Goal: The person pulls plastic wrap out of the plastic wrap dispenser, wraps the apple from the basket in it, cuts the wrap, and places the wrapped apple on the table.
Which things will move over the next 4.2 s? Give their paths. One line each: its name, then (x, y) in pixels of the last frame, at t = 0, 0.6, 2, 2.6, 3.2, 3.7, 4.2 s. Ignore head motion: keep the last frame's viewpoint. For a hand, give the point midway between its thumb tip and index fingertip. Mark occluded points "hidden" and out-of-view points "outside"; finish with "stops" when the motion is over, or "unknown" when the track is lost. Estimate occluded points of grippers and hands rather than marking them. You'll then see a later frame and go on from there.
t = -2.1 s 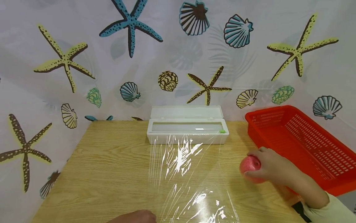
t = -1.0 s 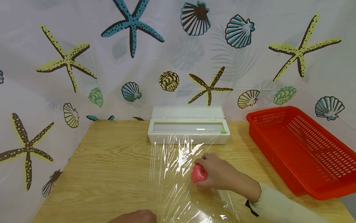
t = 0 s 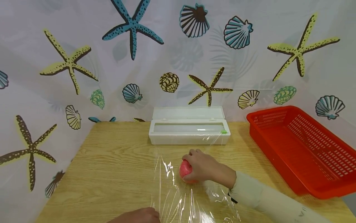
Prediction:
clear plastic wrap sheet: (190, 185) (190, 184) (190, 185) (190, 185) (189, 183) (189, 172) (189, 166)
left hand: outside outside (159, 222) (160, 220) (158, 218) (152, 195) (154, 174)
right hand: (185, 166) (183, 166) (212, 193) (229, 220) (230, 210) (232, 185) (227, 168)

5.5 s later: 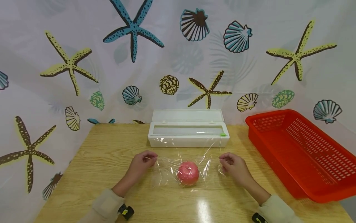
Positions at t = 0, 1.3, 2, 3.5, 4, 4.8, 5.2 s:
red apple: (188, 173) (188, 173) (188, 173) (189, 159) (189, 157) (191, 153) (190, 152)
clear plastic wrap sheet: (188, 168) (188, 168) (188, 165) (189, 157) (189, 155) (190, 150) (188, 150)
left hand: (159, 155) (179, 171) (187, 171) (185, 154) (186, 150) (185, 145) (185, 146)
right hand: (218, 157) (201, 170) (191, 172) (193, 157) (193, 152) (194, 145) (194, 142)

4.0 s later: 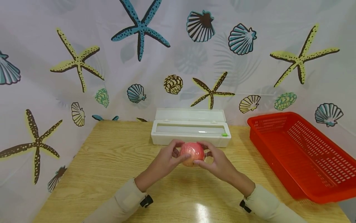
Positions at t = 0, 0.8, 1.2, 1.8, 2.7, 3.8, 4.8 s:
right hand: (196, 150) (197, 143) (197, 140) (196, 142) (193, 158) (192, 153) (192, 146)

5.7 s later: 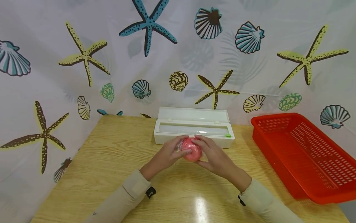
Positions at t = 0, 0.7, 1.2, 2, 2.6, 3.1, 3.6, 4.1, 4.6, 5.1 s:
left hand: (191, 143) (193, 149) (193, 147) (192, 148) (193, 149) stops
right hand: (194, 150) (195, 149) (194, 147) (193, 148) (192, 149) (192, 149) (193, 149) (193, 149) (200, 145) (224, 135)

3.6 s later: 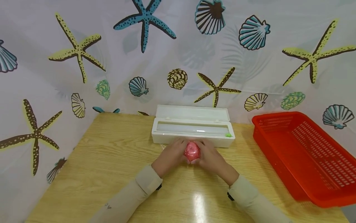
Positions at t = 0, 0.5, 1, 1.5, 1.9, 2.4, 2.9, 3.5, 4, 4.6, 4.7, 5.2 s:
clear plastic wrap sheet: (192, 151) (193, 151) (195, 154) (195, 156) (196, 158) (179, 153) stops
left hand: (191, 150) (194, 150) (195, 151) (193, 152) (195, 152) (212, 140) (228, 137) (232, 135) (231, 135) (228, 136) (227, 135) (224, 135)
right hand: (192, 149) (192, 149) (200, 145) (225, 136) (224, 136) (228, 134) (226, 134) (230, 135) (230, 134) (226, 136) (225, 136) (221, 137)

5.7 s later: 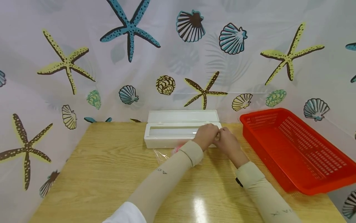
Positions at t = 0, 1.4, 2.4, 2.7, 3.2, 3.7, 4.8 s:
left hand: (214, 134) (212, 141) (209, 139) (208, 138) (207, 138) (206, 139) (193, 139)
right hand: (213, 135) (213, 142) stops

